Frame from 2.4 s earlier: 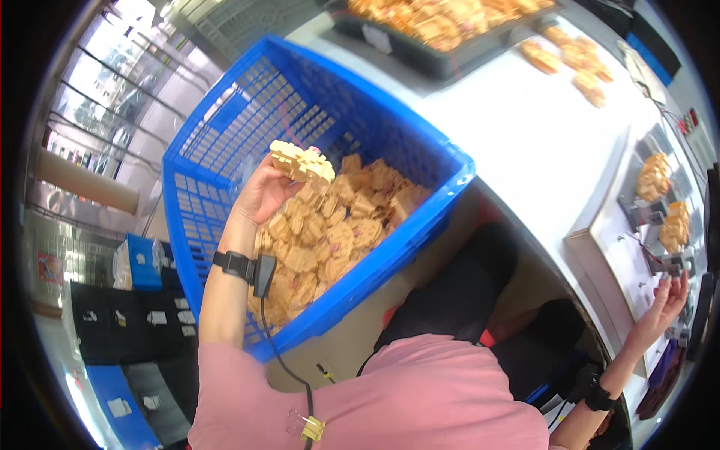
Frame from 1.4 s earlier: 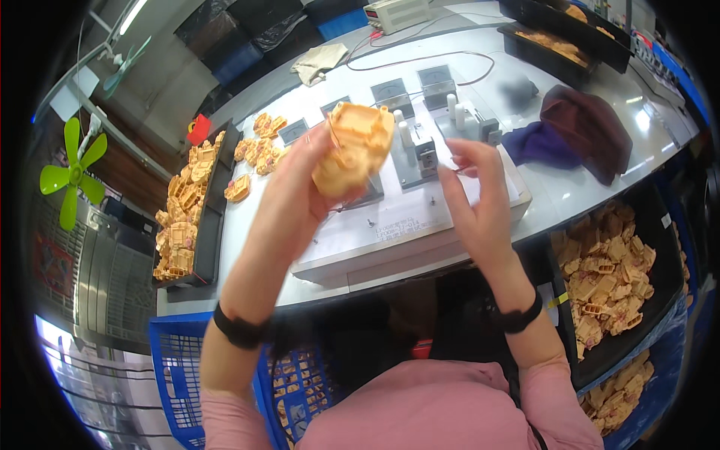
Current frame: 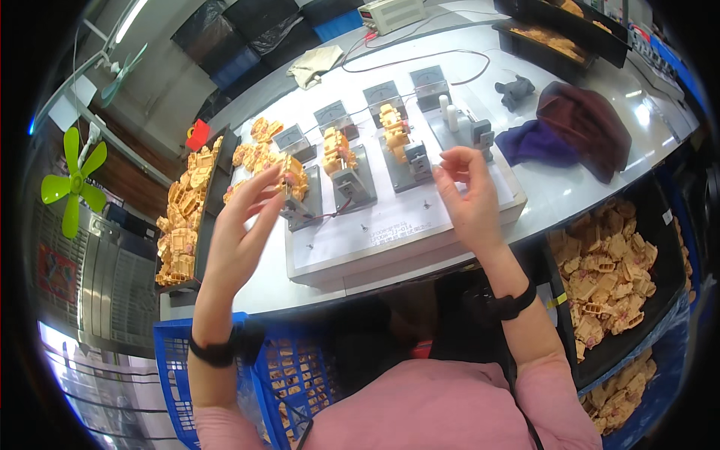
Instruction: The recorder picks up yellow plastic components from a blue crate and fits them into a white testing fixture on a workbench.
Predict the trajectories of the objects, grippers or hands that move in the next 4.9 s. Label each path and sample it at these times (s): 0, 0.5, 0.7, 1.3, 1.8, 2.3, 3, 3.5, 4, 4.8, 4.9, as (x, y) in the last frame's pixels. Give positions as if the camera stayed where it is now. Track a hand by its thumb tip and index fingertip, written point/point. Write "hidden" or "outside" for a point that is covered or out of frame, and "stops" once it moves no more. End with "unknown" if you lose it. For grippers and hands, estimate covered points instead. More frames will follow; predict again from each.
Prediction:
left hand: (277, 204)/(276, 170) (297, 266)/(297, 247) (303, 261)/(305, 245) (306, 262)/(313, 249) (305, 261)/(314, 250) (305, 261)/(315, 250) (307, 262)/(312, 249) (320, 255)/(319, 249) (318, 249)/(315, 244) stops
right hand: (437, 172)/(445, 157) (438, 198)/(440, 191) (439, 202)/(440, 195) (446, 201)/(447, 195) (444, 204)/(447, 198) (402, 218)/(397, 207) (335, 248)/(327, 238) stops

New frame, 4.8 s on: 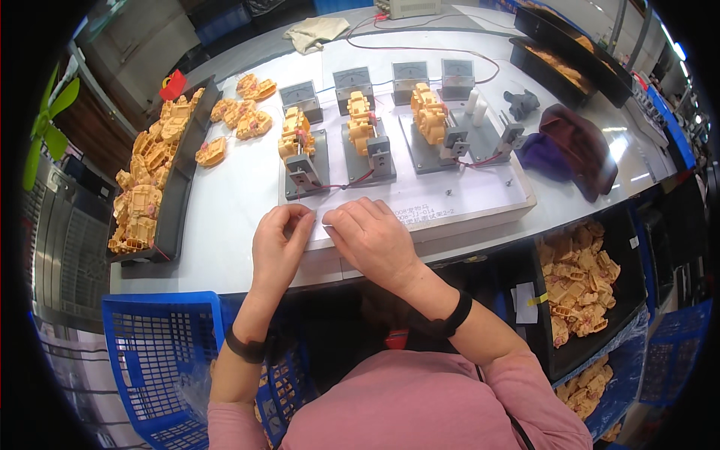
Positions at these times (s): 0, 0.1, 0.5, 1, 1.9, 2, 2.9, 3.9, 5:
yellow plastic gearbox component: (296, 134) (296, 134) (296, 134) (296, 134) (296, 134) (296, 134) (295, 130) (592, 420) hidden
left hand: (309, 218)/(305, 217) (310, 219)/(307, 218) (310, 220)/(308, 217) (311, 220)/(309, 215) (307, 217)/(305, 205) (289, 190)/(283, 171) (307, 128)/(285, 118) (370, 273)/(397, 230) (346, 286)/(362, 247)

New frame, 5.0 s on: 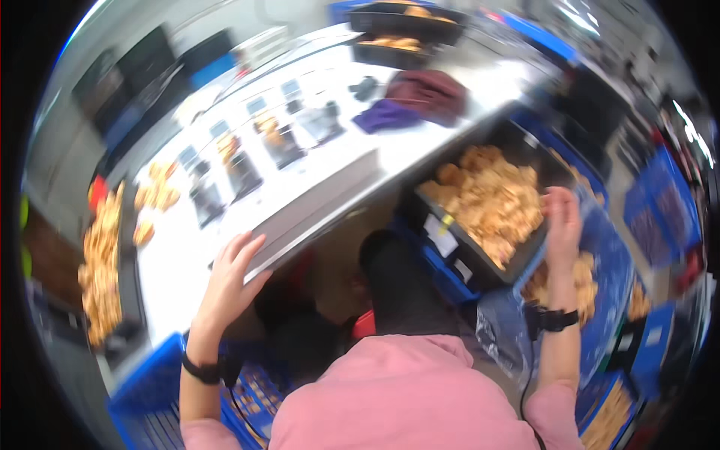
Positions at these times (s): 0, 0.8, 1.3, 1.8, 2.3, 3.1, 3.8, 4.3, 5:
left hand: (264, 278)/(260, 240) (258, 301)/(249, 264) (255, 291)/(245, 257) (254, 284)/(241, 253) (250, 273)/(239, 249) (262, 212)/(256, 206) (263, 210)/(260, 207) stops
right hand: (554, 195)/(548, 189) (317, 173)/(319, 169) (316, 171)/(317, 169) (312, 173)/(314, 169) (310, 174)/(313, 170) (309, 181)/(311, 175) (312, 179)/(311, 168) stops

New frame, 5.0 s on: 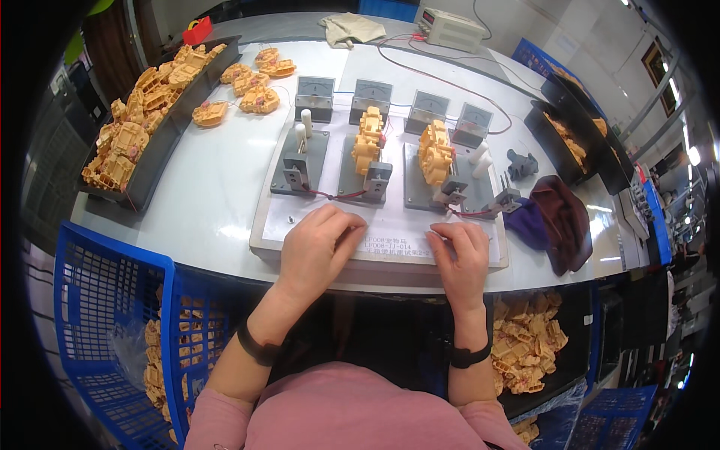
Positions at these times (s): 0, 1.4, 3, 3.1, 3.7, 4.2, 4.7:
left hand: (359, 231)/(357, 229) (361, 223)/(357, 221) (339, 217)/(335, 215) (340, 217)/(335, 215) (339, 216)/(335, 215) (344, 219)/(339, 217) (357, 226)/(353, 222)
right hand: (431, 235)/(438, 231) (432, 234)/(438, 231) (417, 228)/(425, 228) (417, 228)/(425, 227) (416, 230)/(425, 227) (420, 232)/(428, 228) (428, 233)/(432, 228)

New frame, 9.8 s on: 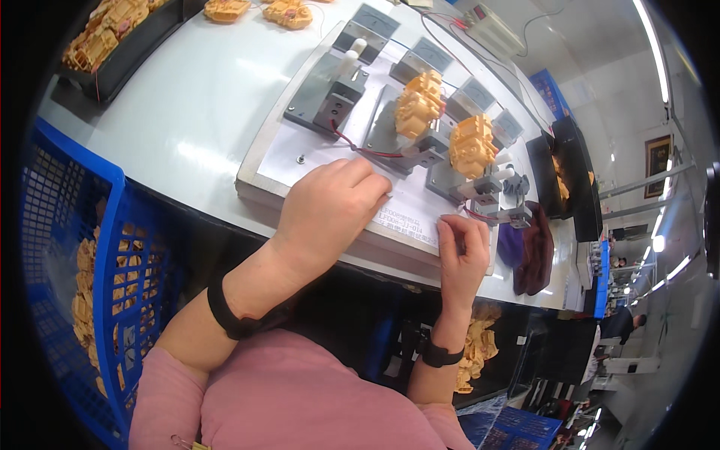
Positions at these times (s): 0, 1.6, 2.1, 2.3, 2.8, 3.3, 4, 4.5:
left hand: (381, 196)/(380, 191) (380, 200)/(378, 195) (380, 200)/(378, 195) (379, 201)/(378, 195) (379, 200)/(378, 194) (392, 365)/(428, 344) outside outside
right hand: (440, 227)/(447, 222) (445, 227)/(451, 224) (448, 227)/(452, 223) (448, 226)/(452, 224) (450, 222)/(453, 223) stops

